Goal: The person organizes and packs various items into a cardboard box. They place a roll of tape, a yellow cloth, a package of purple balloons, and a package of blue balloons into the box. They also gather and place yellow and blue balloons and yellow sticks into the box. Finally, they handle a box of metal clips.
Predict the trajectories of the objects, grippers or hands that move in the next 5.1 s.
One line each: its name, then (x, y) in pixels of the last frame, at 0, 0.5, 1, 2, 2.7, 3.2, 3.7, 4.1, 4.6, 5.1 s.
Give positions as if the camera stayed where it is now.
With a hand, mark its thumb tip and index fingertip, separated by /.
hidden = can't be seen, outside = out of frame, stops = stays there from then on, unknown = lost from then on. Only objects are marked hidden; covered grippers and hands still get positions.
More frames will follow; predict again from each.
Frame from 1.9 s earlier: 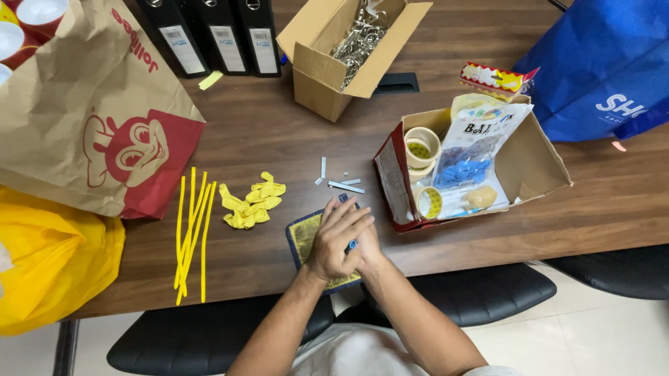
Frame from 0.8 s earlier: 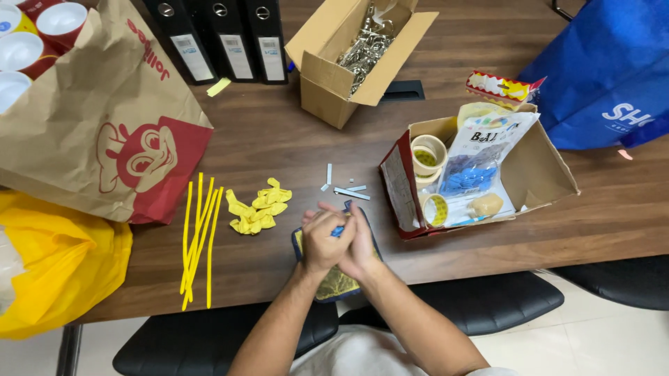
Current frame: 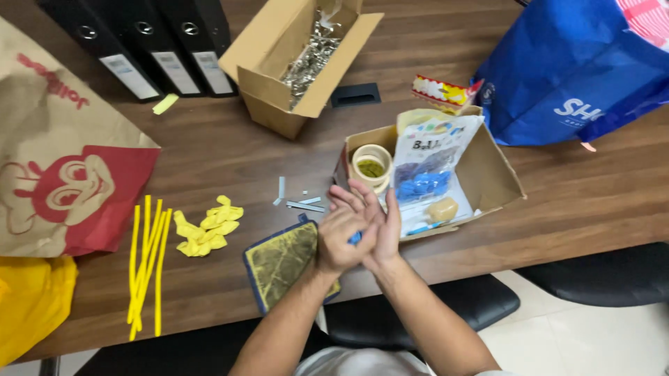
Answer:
bunch of blue balloons: (353, 238) (385, 148) (436, 148) (408, 177) stops
bunch of small yellow balloons: (207, 228) (207, 228) (207, 228) (207, 228) (207, 228) (218, 216) (220, 217) (228, 227) (222, 253) (228, 258)
white plastic balloon package: (432, 160) (419, 163) (423, 165) (427, 155) stops
left hand: (373, 225)/(366, 227) (413, 135)/(412, 153) (451, 135)/(444, 127) (366, 241)/(369, 245) (216, 238)/(185, 206) (212, 229)/(207, 210) (234, 225)/(236, 210) (231, 227)/(229, 219) (224, 253)/(216, 235) (230, 248)/(226, 240)
right hand: (392, 191)/(350, 181) (435, 156)/(431, 142) (443, 168)/(443, 163) (378, 254)/(373, 250) (234, 272)/(233, 262) (240, 259)/(241, 251) (246, 256)/(246, 251) (246, 227)/(231, 240) (245, 234)/(247, 232) (244, 238)/(242, 237)

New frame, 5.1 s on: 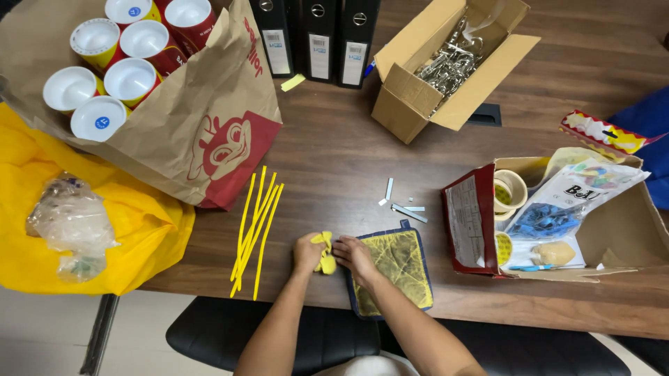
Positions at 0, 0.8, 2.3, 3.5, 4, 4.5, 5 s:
bunch of small yellow balloons: (325, 254) (365, 245) (605, 214) (570, 214) (578, 217) (556, 217) (556, 217)
white plastic balloon package: (571, 200) (571, 200) (571, 200) (582, 216) (597, 210) (582, 202) (582, 202)
left hand: (325, 244)/(322, 235) (371, 247)/(366, 243) (668, 225)/outside (643, 213)/(652, 199) (657, 218)/(661, 212) (598, 280)/(594, 282) (450, 256)/(447, 253)
right hand: (346, 239)/(340, 236) (362, 223)/(346, 223) outside/(649, 180) (618, 243)/(619, 237) (646, 241)/(656, 221) (587, 303)/(580, 296) (452, 282)/(444, 270)

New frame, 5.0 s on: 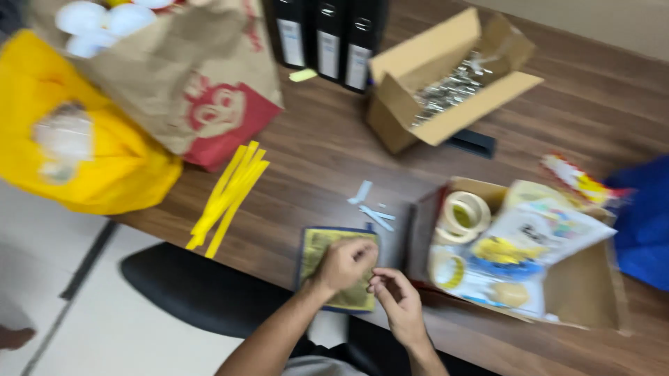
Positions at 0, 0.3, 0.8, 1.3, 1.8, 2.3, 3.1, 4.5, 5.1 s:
bundle of long yellow stick balloons: (228, 197) (228, 197) (242, 198) (252, 210) (308, 226) (322, 238) (291, 262) (320, 265) (327, 251)
left hand: (376, 257)/(375, 254) (275, 248)/(264, 229) (236, 240)/(218, 225) (259, 238)/(256, 235) (280, 266)/(285, 274) (303, 270)/(315, 258) (296, 249)/(308, 243) (333, 277)/(337, 274) (333, 274)/(332, 273)
right hand: (377, 287)/(374, 274) (293, 281)/(291, 273) (269, 271)/(268, 269) (282, 249)/(273, 257) (339, 188)/(343, 201) (327, 219)/(326, 231) (304, 250)/(303, 258) (339, 242)/(318, 275) (323, 235)/(323, 261)

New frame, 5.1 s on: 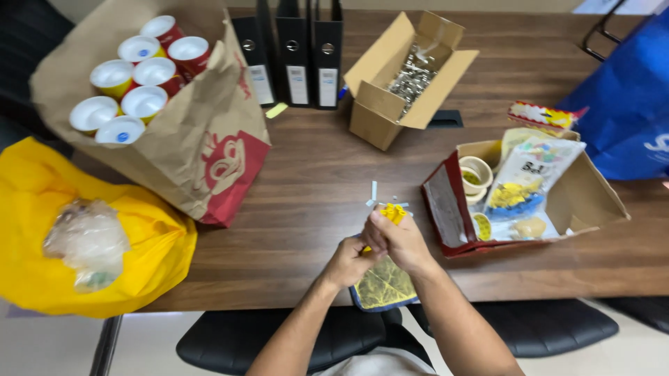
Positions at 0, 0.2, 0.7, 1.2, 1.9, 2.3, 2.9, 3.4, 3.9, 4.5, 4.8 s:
bundle of long yellow stick balloons: (383, 227) (381, 227) (367, 230) (417, 233) (367, 265) (371, 266) (404, 248) (420, 245) (547, 180) (523, 156) (529, 153)
left hand: (383, 253)/(381, 253) (379, 256)/(378, 256) (370, 253)/(368, 254) (356, 260)/(357, 274) (369, 228)/(359, 225) (357, 221)/(354, 212) (390, 271)/(396, 271) (411, 270)/(412, 269) (523, 190)/(517, 196) (500, 157)/(496, 158) (513, 153)/(510, 143)
right hand: (376, 213)/(383, 236) (375, 210)/(376, 222) (364, 215)/(370, 243) (462, 180)/(460, 206) (373, 217)/(357, 229) (361, 249)/(361, 260) (414, 216)/(414, 233) (427, 214)/(431, 236) (572, 157)/(550, 172) (529, 159)/(526, 152) (536, 167)/(534, 154)

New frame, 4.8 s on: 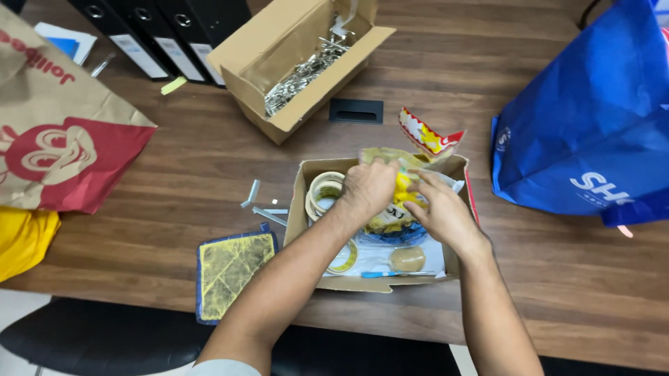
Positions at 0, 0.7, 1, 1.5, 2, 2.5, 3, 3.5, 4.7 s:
white plastic balloon package: (399, 207) (408, 202) (113, 193) stops
red cardboard box of supplies: (382, 221) (382, 221) (382, 221) (382, 221) (382, 221) (382, 221) (386, 221) (413, 252) (154, 219)
left hand: (387, 184)/(390, 169) (404, 197)/(407, 191) (277, 218)/(278, 212) (292, 270)/(295, 265) (268, 267)/(268, 274) (281, 243)/(284, 228) (305, 230)/(307, 228) (311, 259)/(317, 251) (71, 297)/(80, 294)
right hand: (406, 206)/(410, 188) (425, 220)/(427, 207) (406, 266)/(402, 261) (332, 279)/(327, 276) (270, 291)/(278, 288) (473, 263)/(501, 256) (475, 259)/(475, 248) (521, 311)/(522, 286) (217, 171)/(202, 158)

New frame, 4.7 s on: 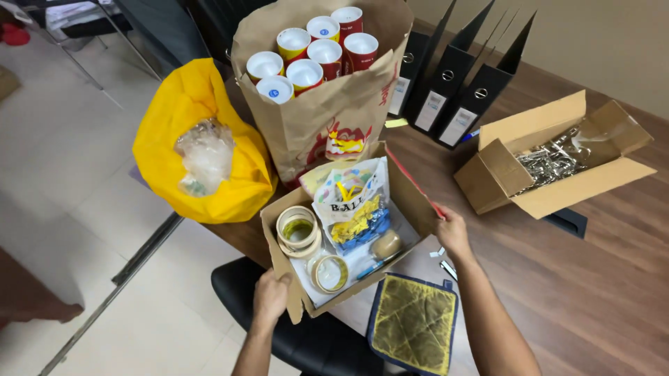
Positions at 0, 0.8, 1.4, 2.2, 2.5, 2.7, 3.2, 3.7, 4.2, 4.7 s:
red cardboard box of supplies: (350, 230) (346, 219) (338, 222) stops
brown cardboard box of metal clips: (549, 157) (549, 157) (549, 157) (566, 167) (622, 231) outside outside outside outside outside
left hand: (289, 273)/(289, 271) (288, 249)/(275, 234) (466, 319)/(468, 314) (532, 224)/(534, 219) (562, 276)/(575, 271) (573, 313)/(593, 313) outside outside/(549, 365) outside outside
right hand: (441, 221)/(432, 203) (433, 212)/(446, 200) (507, 335)/(496, 325) outside outside outside outside outside outside outside

